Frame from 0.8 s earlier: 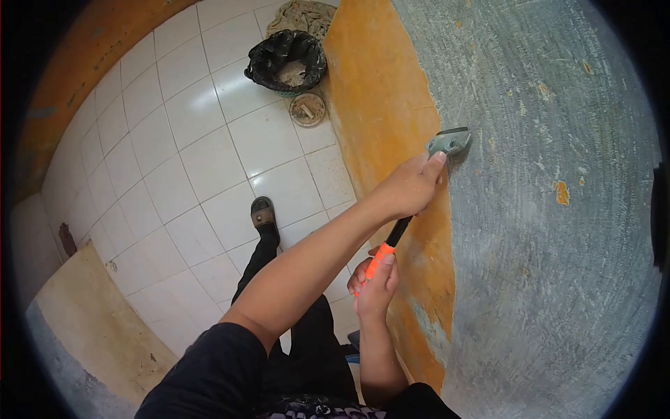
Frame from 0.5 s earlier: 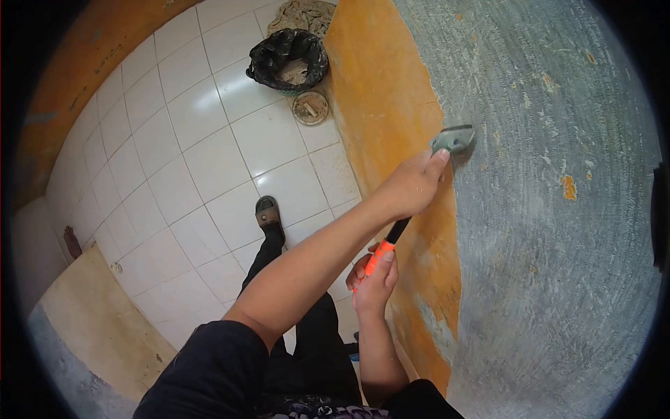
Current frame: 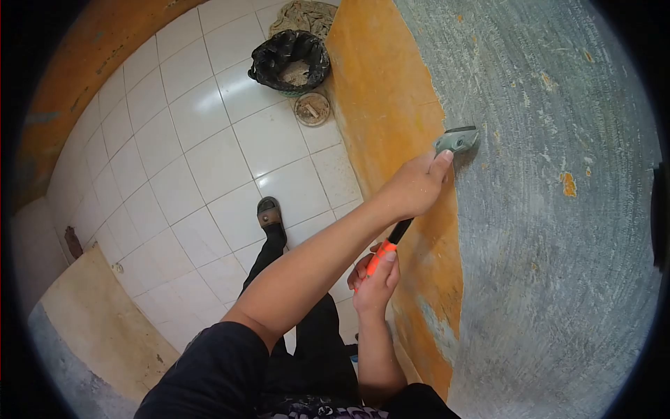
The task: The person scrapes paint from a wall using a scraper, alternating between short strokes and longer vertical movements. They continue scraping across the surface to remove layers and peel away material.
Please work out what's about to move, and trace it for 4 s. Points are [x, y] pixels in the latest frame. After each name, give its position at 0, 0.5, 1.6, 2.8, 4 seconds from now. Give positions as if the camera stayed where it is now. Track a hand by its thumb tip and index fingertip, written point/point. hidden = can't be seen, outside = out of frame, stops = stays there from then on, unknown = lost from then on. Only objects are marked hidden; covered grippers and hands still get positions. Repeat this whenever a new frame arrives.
paint scraper with orange and black handle: [408, 218] [409, 199] [404, 189] [400, 177] [393, 150]
left hand: [448, 147]/[439, 174] [443, 129]/[439, 161] [440, 124]/[433, 151] [435, 99]/[428, 129] [427, 81]/[425, 113]
right hand: [393, 248]/[372, 251] [395, 237]/[374, 239] [390, 224]/[369, 228] [386, 210]/[366, 214] [379, 189]/[360, 196]

